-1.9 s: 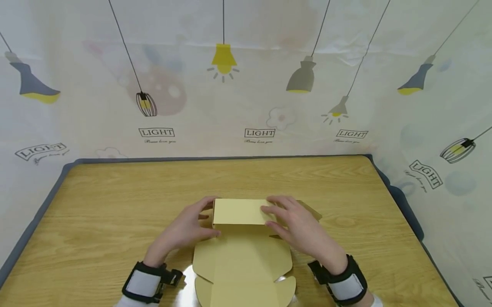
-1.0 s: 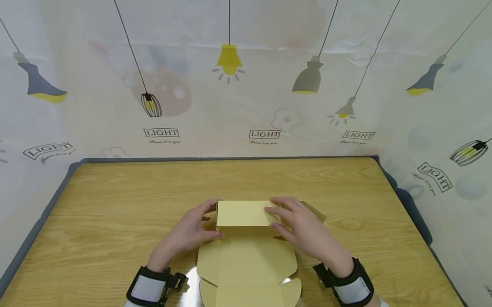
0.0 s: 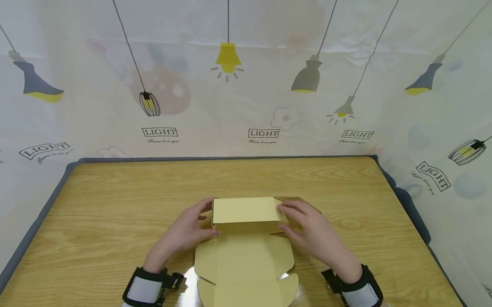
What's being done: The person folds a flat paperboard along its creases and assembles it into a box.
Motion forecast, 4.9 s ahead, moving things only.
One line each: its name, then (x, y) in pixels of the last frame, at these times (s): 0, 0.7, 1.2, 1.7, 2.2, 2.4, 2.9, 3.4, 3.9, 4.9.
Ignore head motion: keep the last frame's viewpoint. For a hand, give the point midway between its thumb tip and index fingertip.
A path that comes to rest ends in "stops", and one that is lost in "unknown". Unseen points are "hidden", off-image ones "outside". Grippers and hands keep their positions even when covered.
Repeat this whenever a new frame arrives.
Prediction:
right hand: (277, 214) (276, 214) (275, 213) (277, 213) (279, 214) (280, 213) (275, 216) (274, 221) (272, 224) (274, 218)

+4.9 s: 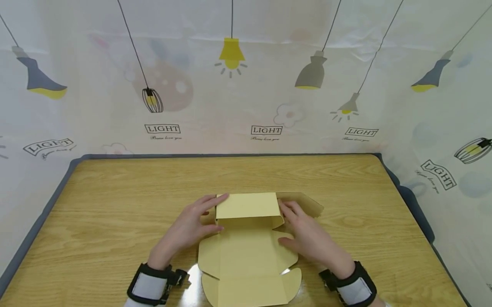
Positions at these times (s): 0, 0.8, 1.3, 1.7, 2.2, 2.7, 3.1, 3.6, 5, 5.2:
right hand: (277, 216) (294, 204) (290, 211) (291, 211) (290, 210) (289, 207) (286, 209) (286, 218) (289, 226) (290, 226)

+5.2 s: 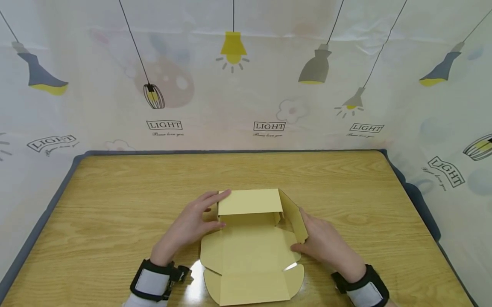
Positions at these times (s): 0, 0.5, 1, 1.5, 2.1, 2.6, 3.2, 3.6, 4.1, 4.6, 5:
right hand: (292, 223) (291, 223) (285, 216) (276, 209) (272, 207) (271, 204) (278, 203) (278, 202) (282, 205) (276, 209) (277, 213)

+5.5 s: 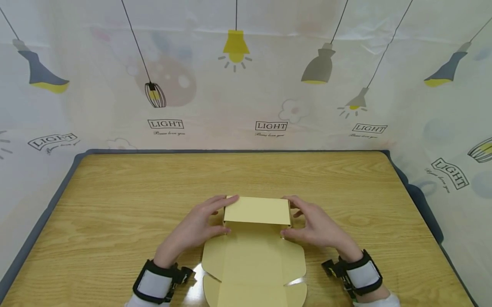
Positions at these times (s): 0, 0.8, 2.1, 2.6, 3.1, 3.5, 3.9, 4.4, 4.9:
yellow paperboard box: (255, 240) (242, 231) (249, 224) (254, 224) (253, 225) (253, 226) (251, 225) (261, 221) (266, 228)
left hand: (236, 211) (221, 202) (219, 212) (217, 212) (225, 187) (240, 174) (239, 180) (232, 198) (238, 215)
right hand: (278, 212) (284, 219) (278, 196) (277, 184) (309, 219) (293, 242) (292, 238) (292, 196) (286, 188)

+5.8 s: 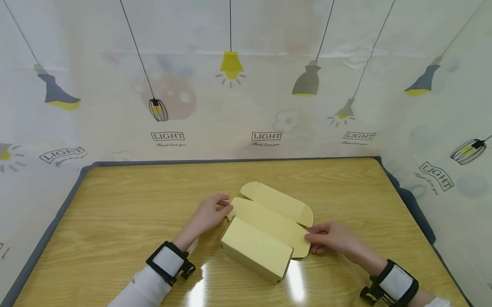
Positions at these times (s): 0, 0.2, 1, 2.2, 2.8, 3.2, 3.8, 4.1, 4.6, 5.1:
yellow paperboard box: (265, 232) (265, 232) (247, 218) (247, 214) (247, 206) stops
left hand: (233, 200) (232, 201) (210, 200) (209, 190) (209, 190) (208, 189) (209, 189) (213, 190) stops
right hand: (302, 231) (298, 230) (277, 196) (283, 187) (284, 186) (284, 187) (285, 187) (283, 189) (278, 190) (276, 186)

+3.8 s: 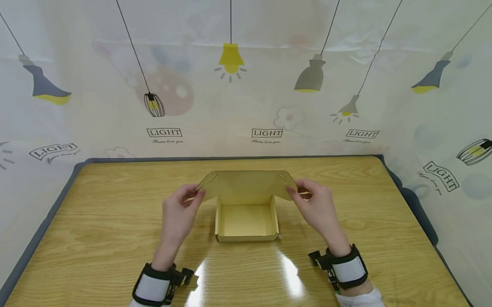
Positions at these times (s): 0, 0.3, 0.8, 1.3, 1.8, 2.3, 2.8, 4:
left hand: (207, 188) (211, 190) (215, 189) (215, 190) (217, 190) (218, 192) (218, 195) (225, 194)
right hand: (286, 187) (284, 189) (279, 190) (277, 185) (275, 190) (272, 194) (272, 197) (269, 192)

